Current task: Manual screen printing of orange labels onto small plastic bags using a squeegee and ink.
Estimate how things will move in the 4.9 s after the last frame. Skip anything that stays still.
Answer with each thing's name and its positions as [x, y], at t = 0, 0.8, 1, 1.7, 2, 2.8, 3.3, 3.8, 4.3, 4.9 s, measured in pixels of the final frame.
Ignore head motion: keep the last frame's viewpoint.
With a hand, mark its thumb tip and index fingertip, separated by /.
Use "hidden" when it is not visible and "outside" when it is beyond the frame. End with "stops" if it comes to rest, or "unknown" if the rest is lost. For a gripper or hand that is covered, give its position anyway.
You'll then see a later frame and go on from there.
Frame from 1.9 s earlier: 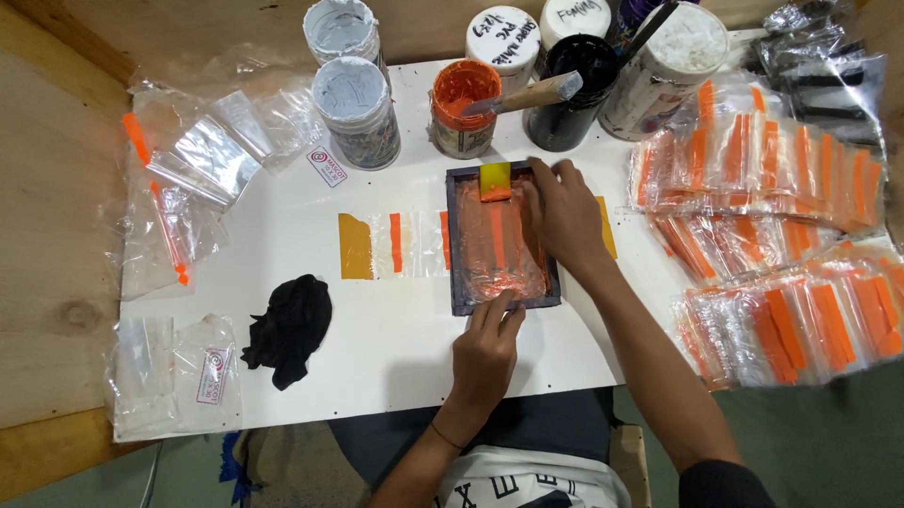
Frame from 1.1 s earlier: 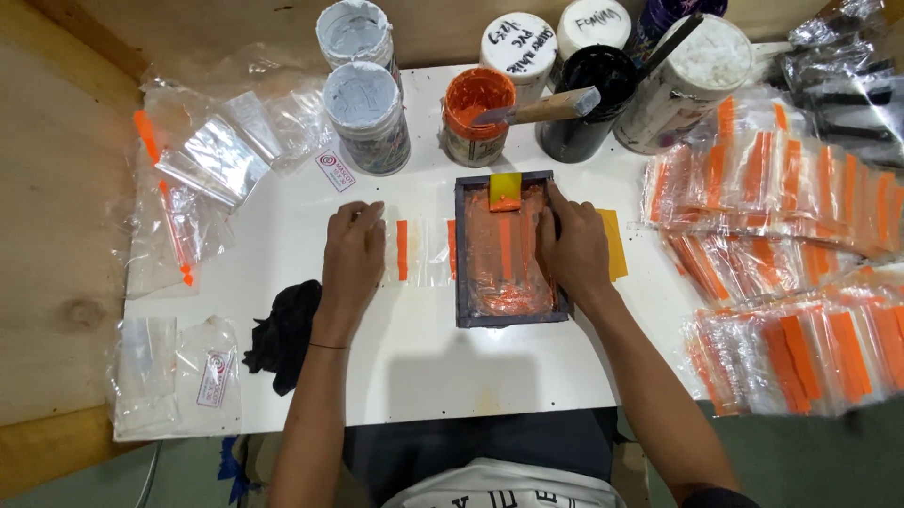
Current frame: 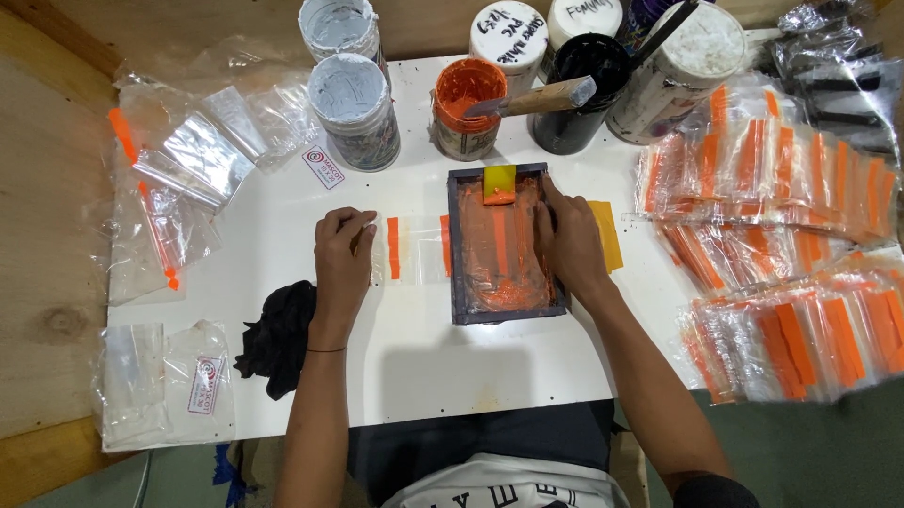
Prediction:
dark wooden screen printing frame: [506, 243] [505, 243] [506, 243] [507, 243] [507, 243] [509, 243] [510, 243] [517, 235] [515, 245] [498, 344]
small yellow squeegee: [499, 183] [499, 183] [499, 183] [499, 183] [499, 183] [499, 183] [499, 183] [512, 173] [509, 181] [486, 268]
right hand: [542, 206]/[546, 179] [542, 206]/[547, 180] [543, 205]/[547, 178] [543, 206]/[548, 178] [545, 206]/[549, 179] [547, 206]/[549, 179] [546, 206]/[548, 178] [552, 198]/[556, 171] [552, 207]/[554, 177] [535, 293]/[537, 262]

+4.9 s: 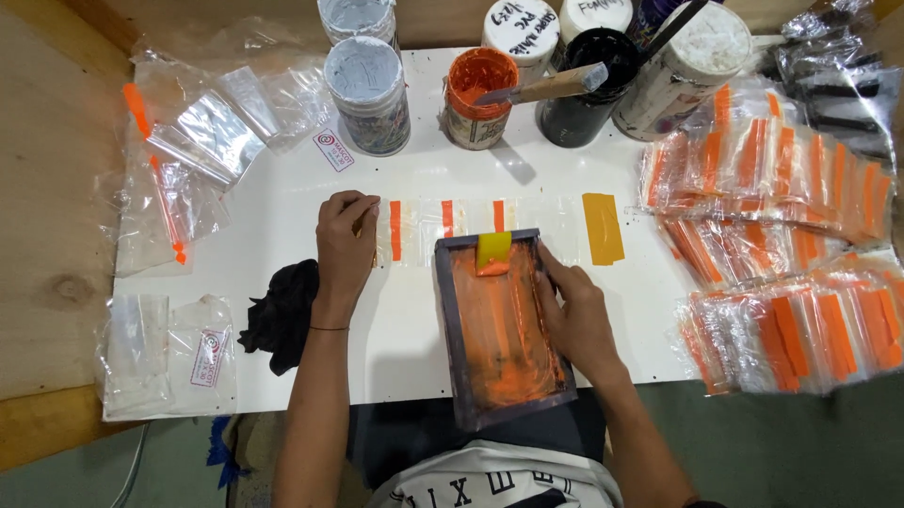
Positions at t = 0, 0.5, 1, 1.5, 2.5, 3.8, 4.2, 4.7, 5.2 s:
dark wooden screen printing frame: [501, 327] [503, 342] [525, 326] [525, 367] [558, 237] [559, 229] stops
small yellow squeegee: [493, 253] [494, 268] [518, 252] [517, 294] [554, 176] stops
left hand: [374, 208]/[378, 201] [377, 210]/[378, 203] [377, 209]/[378, 202] [440, 270]/[444, 257] [368, 222]/[371, 213] [387, 228]/[390, 220] [547, 305]/[558, 296] [556, 321]/[568, 304] [550, 321]/[567, 307]
right hand: [540, 278]/[543, 248] [542, 293]/[543, 261] [566, 280]/[569, 251] [565, 327]/[568, 288] [597, 200]/[600, 174] [597, 193]/[601, 169] [596, 190]/[600, 171] [606, 181]/[599, 170] [557, 170]/[555, 160]

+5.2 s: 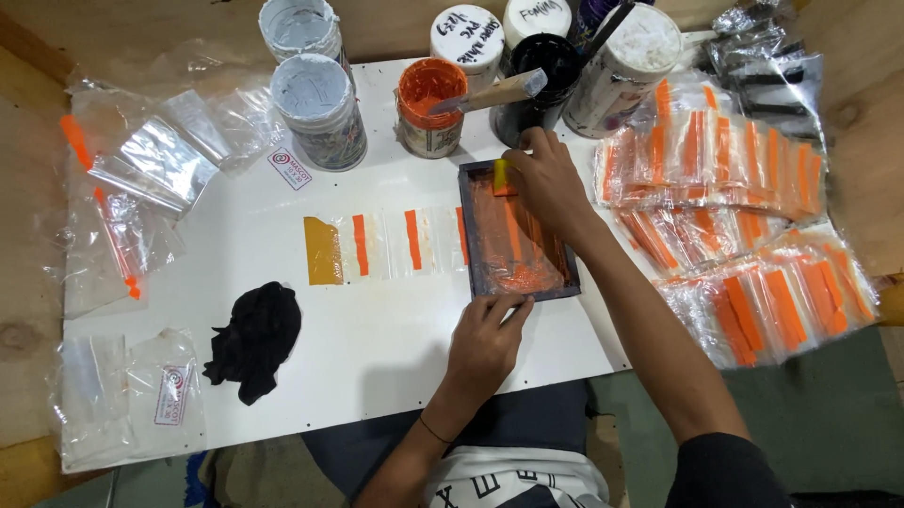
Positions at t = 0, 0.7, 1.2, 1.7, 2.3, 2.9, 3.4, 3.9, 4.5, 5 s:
small yellow squeegee: [506, 176] [508, 204] [514, 240] [519, 211] [521, 195] [521, 270] [506, 197] [507, 208] [519, 271] [498, 179]
right hand: [511, 170]/[508, 161] [512, 209]/[507, 205] [521, 250]/[512, 246] [514, 222]/[506, 218] [532, 196]/[523, 196] [531, 270]/[516, 268] [514, 196]/[505, 199] [510, 208]/[505, 210] [534, 267]/[520, 265] [507, 181]/[494, 177]

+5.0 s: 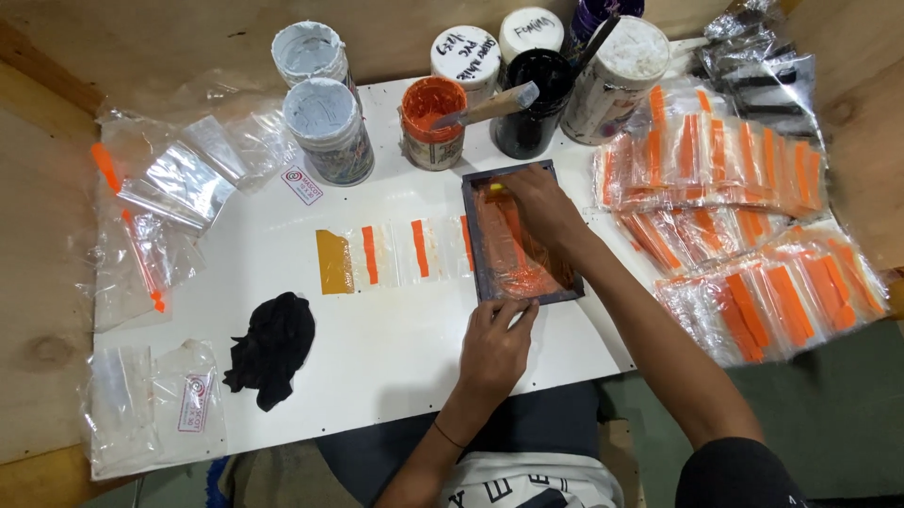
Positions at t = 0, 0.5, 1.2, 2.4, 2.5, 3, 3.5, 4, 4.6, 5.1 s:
small yellow squeegee: [500, 186] [505, 227] [531, 247] [521, 259] [523, 271] [522, 216] [514, 206] [517, 248] [526, 272] [515, 193]
right hand: [509, 188]/[496, 185] [510, 232]/[499, 228] [540, 254]/[526, 247] [532, 259]/[517, 257] [536, 272]/[520, 269] [527, 220]/[513, 215] [519, 203]/[513, 208] [529, 253]/[513, 253] [538, 275]/[525, 273] [529, 196]/[512, 190]

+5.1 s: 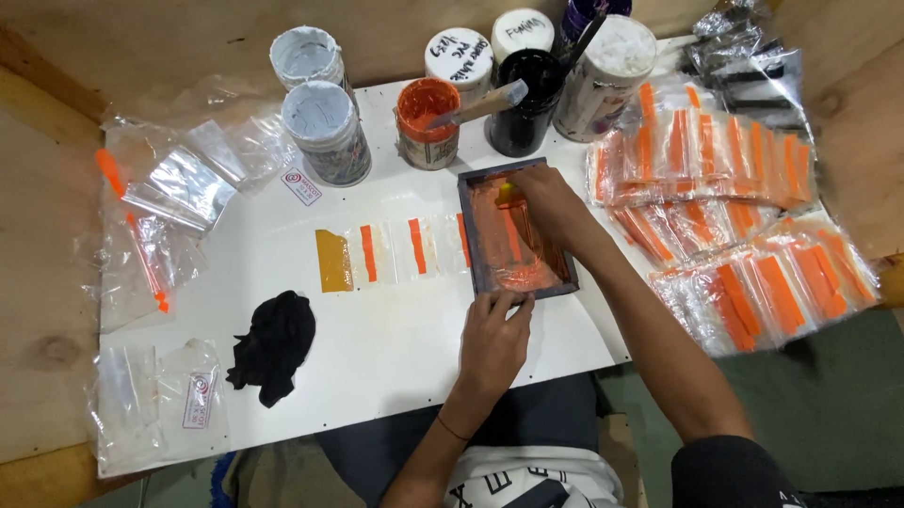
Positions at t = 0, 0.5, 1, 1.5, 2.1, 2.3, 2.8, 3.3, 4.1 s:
small yellow squeegee: [510, 190] [510, 213] [515, 248] [506, 203] [512, 245] [517, 261] [507, 215] [508, 221] [517, 216]
right hand: [524, 193]/[507, 188] [521, 218]/[509, 220] [530, 250]/[516, 250] [516, 202]/[505, 206] [530, 250]/[512, 250] [536, 262]/[518, 263] [523, 212]/[510, 216] [516, 236]/[507, 226] [523, 219]/[516, 220]

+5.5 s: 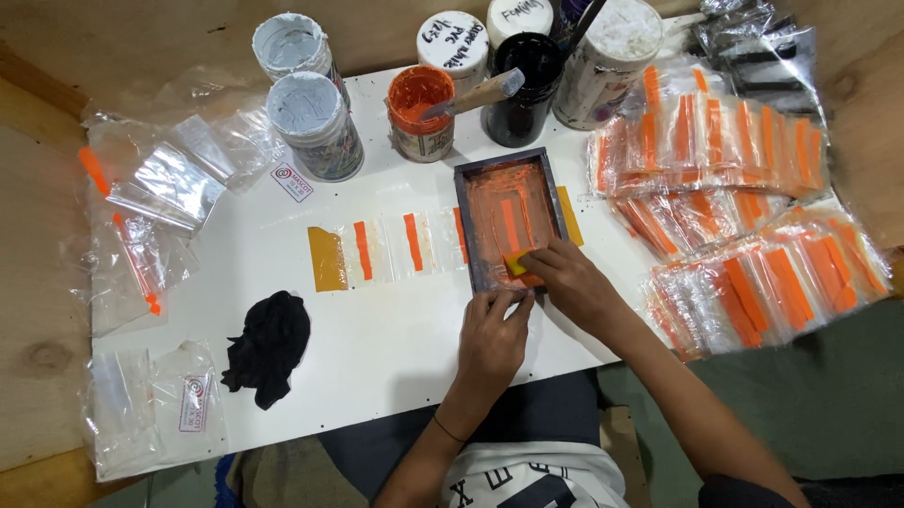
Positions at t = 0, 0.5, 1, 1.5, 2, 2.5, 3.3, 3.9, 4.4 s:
small yellow squeegee: [518, 264] [512, 190] [501, 169] stops
left hand: [521, 314]/[532, 298] [521, 320]/[530, 300] [524, 318]/[532, 298] [524, 310]/[533, 297] [338, 228]/[340, 226] [338, 225]/[332, 219] stops
right hand: [537, 270]/[522, 267] [527, 197]/[510, 191] [513, 166]/[504, 155] [542, 177]/[546, 159] stops

